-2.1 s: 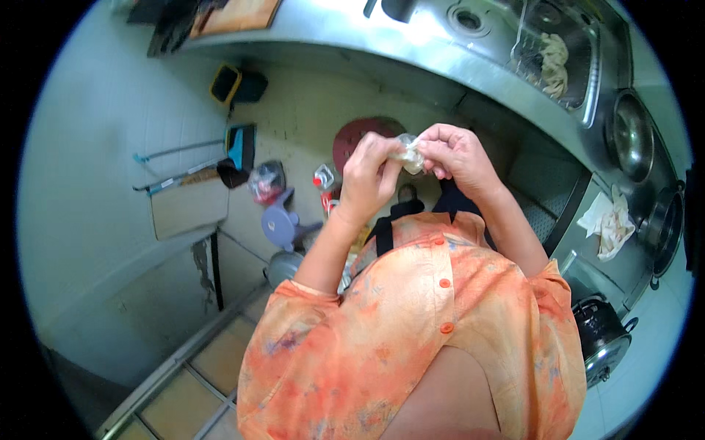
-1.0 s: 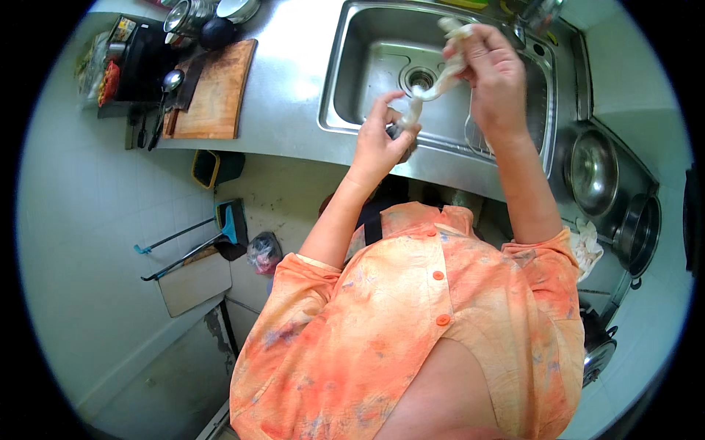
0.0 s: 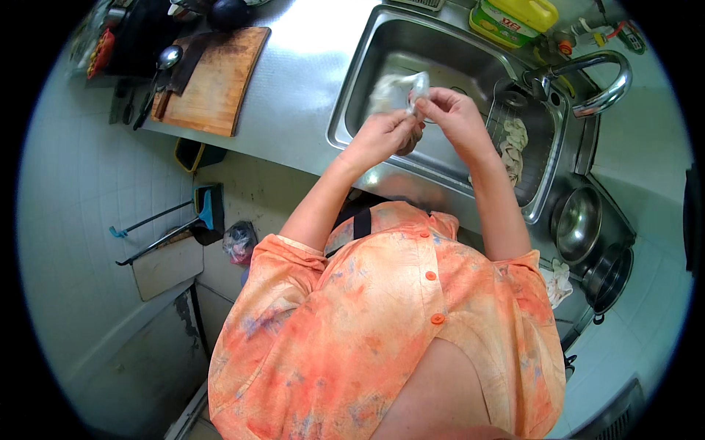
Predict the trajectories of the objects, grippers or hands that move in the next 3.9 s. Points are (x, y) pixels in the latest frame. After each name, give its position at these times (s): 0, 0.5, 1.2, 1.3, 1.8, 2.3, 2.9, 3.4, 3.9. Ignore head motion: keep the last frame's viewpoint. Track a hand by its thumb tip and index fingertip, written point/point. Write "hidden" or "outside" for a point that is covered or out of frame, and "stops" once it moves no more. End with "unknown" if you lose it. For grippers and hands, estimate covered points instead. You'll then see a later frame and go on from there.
clear plastic bag of black seeds: (405, 101) (404, 114) (302, 100) (294, 97) (309, 96) (311, 106) (310, 101) (310, 99) (318, 105)
left hand: (413, 119)/(421, 121) (391, 121)/(392, 108) (264, 87)/(272, 83) (278, 85)/(270, 81) (282, 103)/(288, 96) (279, 108)/(288, 107) (297, 104)/(283, 88) (299, 105)/(287, 91) (300, 101)/(294, 98)
right hand: (423, 100)/(416, 96) (423, 111)/(420, 104) (326, 86)/(327, 89) (312, 83)/(316, 89) (339, 78)/(351, 69) (330, 76)/(327, 83) (337, 75)/(331, 81) (329, 76)/(334, 78) (332, 100)/(340, 101)

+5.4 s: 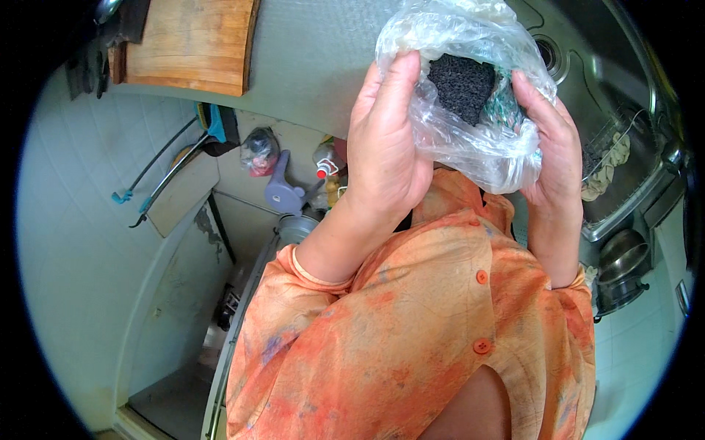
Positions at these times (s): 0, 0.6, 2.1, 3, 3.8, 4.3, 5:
left hand: (406, 54)/(424, 36) (411, 50)/(432, 35) (417, 44)/(439, 26) (412, 53)/(437, 40) (409, 44)/(446, 39) (403, 46)/(442, 39) unknown
right hand: (522, 75)/(495, 61) (531, 77)/(505, 64) (534, 75)/(511, 61) (529, 80)/(503, 62) (530, 72)/(501, 55) (524, 67)/(497, 54) (522, 66)/(499, 67)

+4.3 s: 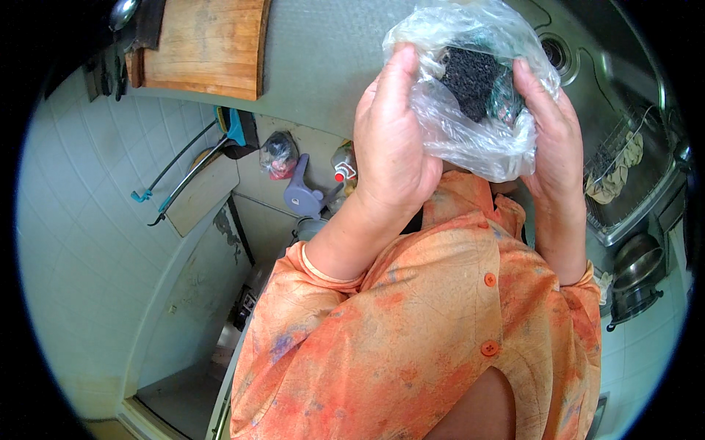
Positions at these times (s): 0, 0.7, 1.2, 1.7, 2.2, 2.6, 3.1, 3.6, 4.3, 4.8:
clear plastic bag of black seeds: (470, 88) (465, 88) (465, 88) (464, 87) (461, 88) (424, 66) (391, 45) (394, 40) (500, 50) (522, 165)
right hand: (521, 62)/(495, 51) (520, 61)/(497, 64) (523, 63)/(496, 59) (523, 63)/(494, 55) (524, 62)/(495, 54) (482, 41)/(468, 40) (440, 29)/(449, 1) (542, 99)/(543, 56) (463, 62)/(471, 19) (491, 192)/(510, 149)

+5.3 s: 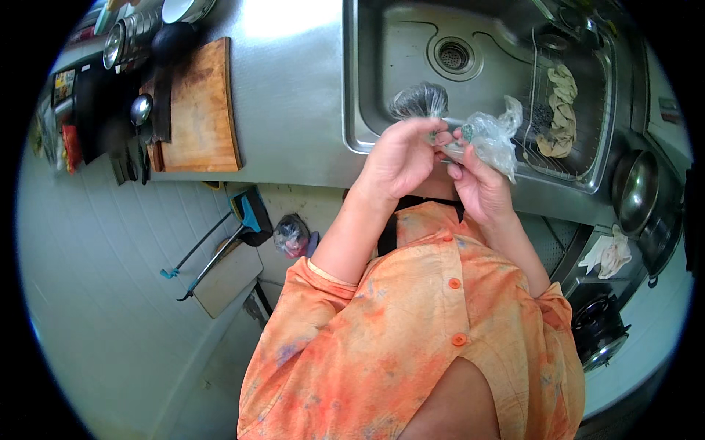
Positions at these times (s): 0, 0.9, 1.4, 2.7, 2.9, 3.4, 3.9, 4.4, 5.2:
clear plastic bag of black seeds: (446, 119) (471, 151) (521, 216) (488, 145) (500, 149) (510, 175) (525, 227) (529, 303) (517, 371)
left hand: (434, 121)/(443, 117) (455, 151)/(451, 146) (496, 246)/(508, 225) (472, 155)/(470, 143) (481, 162)/(485, 145) (496, 185)/(503, 154) (512, 224)/(536, 202) (525, 299)/(534, 295) (521, 364)/(524, 366)
right hand: (473, 148)/(465, 131) (507, 167)/(505, 149) (511, 183)/(495, 168) (499, 159)/(500, 153) (500, 159)/(502, 150) (518, 195)/(514, 189) (519, 234)/(537, 211) (530, 308)/(534, 305) (516, 375)/(516, 379)

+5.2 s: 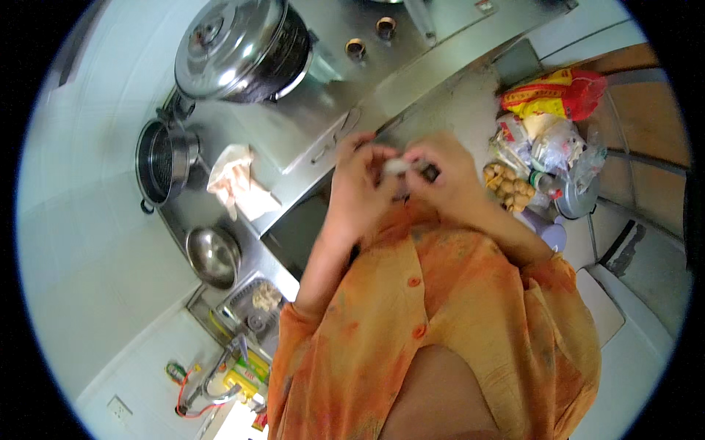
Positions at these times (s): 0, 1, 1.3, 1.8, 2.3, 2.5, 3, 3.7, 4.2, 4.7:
clear plastic bag of black seeds: (402, 172) (361, 212) (379, 210) (368, 224) (364, 225) (360, 208) (387, 192) (486, 118) (532, 89) (540, 71)
left hand: (389, 176)/(389, 158) (365, 225)/(364, 216) (364, 227)/(355, 204) (357, 211)/(348, 205) (360, 239)/(341, 229) (361, 224)/(337, 212) (377, 196)/(376, 186) (480, 122)/(476, 111) (529, 94)/(526, 84) (538, 75)/(535, 66)
right hand: (407, 171)/(412, 158) (372, 196)/(357, 193) (385, 193)/(378, 185) (360, 213)/(349, 206) (356, 218)/(359, 203) (354, 206)/(357, 189) (394, 196)/(393, 183) (524, 71)/(513, 68) (526, 30)/(507, 24) (531, 34)/(511, 26)

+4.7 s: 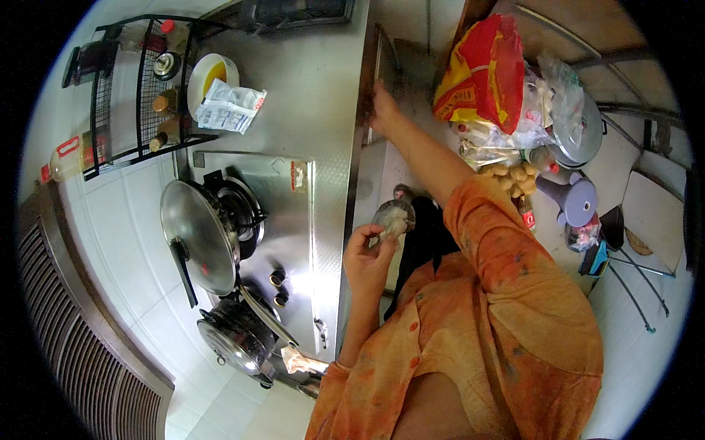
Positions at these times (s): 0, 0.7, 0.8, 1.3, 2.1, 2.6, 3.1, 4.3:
clear plastic bag of black seeds: (393, 220) (396, 211) (399, 210) (400, 212) (393, 217) (396, 223) (408, 155) hidden
brown-fronted kitchen drawer: (371, 86) (371, 80) (373, 78) (371, 80) (375, 89) (378, 92) (419, 90) (377, 83)
left hand: (391, 237)/(382, 228) (394, 226)/(386, 219) (397, 225)/(388, 219) (396, 228)/(387, 220) (391, 232)/(384, 226) (395, 239)/(389, 234) (408, 168)/(401, 162) (414, 217)/(410, 205)
right hand: (380, 78)/(357, 88) (380, 68)/(361, 77) (380, 65)/(362, 73) (377, 71)/(369, 80) (373, 77)/(360, 87) (398, 76)/(381, 90) (453, 95)/(443, 99) (377, 89)/(377, 85)

